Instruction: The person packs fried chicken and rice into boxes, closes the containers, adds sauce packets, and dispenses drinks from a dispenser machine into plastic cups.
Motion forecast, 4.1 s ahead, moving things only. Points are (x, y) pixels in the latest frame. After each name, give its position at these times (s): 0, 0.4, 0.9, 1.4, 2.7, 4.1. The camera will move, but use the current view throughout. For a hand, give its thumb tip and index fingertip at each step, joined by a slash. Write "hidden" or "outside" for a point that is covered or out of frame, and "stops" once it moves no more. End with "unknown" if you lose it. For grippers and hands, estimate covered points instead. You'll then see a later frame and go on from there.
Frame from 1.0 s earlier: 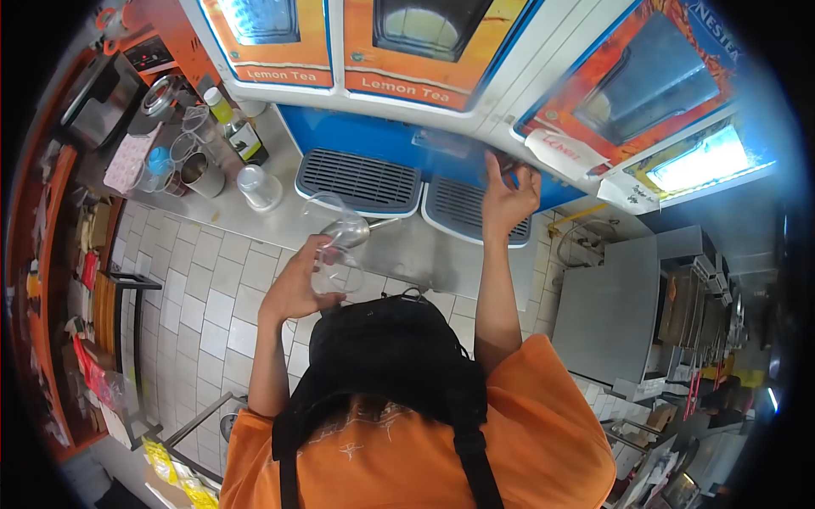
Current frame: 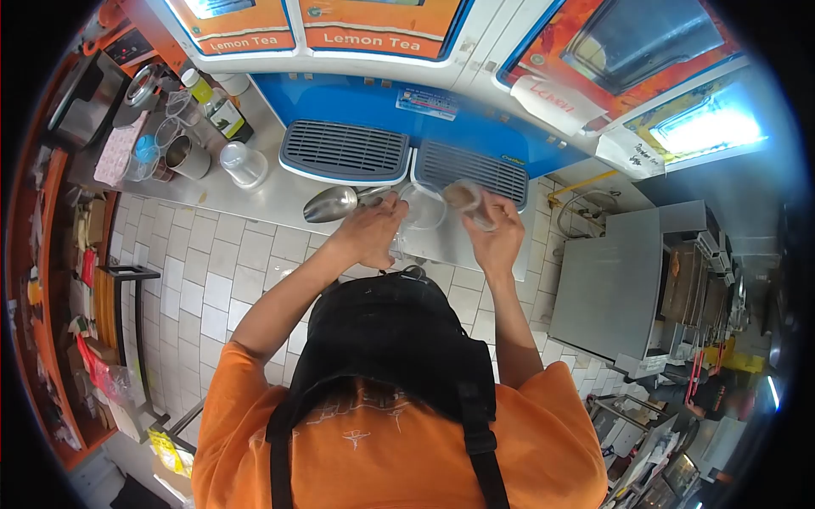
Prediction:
small clear measuring cup: (467, 201) (450, 210) (466, 181) (496, 130) (492, 131) (458, 145)
clear plastic cup: (399, 244) (397, 245) (386, 234) (341, 240) (349, 253) (437, 167)
left hand: (389, 258)/(401, 212) (388, 265)/(399, 219) (384, 266)/(384, 211) (352, 267)/(329, 206) (351, 282)/(341, 219) (440, 190)/(418, 131)
right hand: (467, 215)/(480, 190) (464, 221)/(453, 197) (455, 198)/(470, 173) (476, 124)/(492, 131) (472, 127)/(492, 127) (473, 163)/(485, 136)

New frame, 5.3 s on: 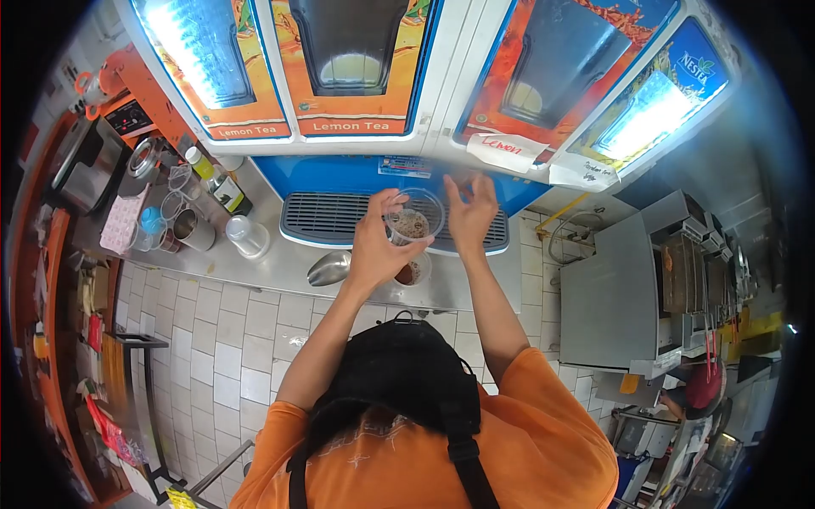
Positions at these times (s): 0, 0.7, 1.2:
small clear measuring cup: (465, 188) (466, 188) (450, 208)
right hand: (448, 179)/(464, 178) (448, 179)/(463, 175) (463, 209)/(446, 191)

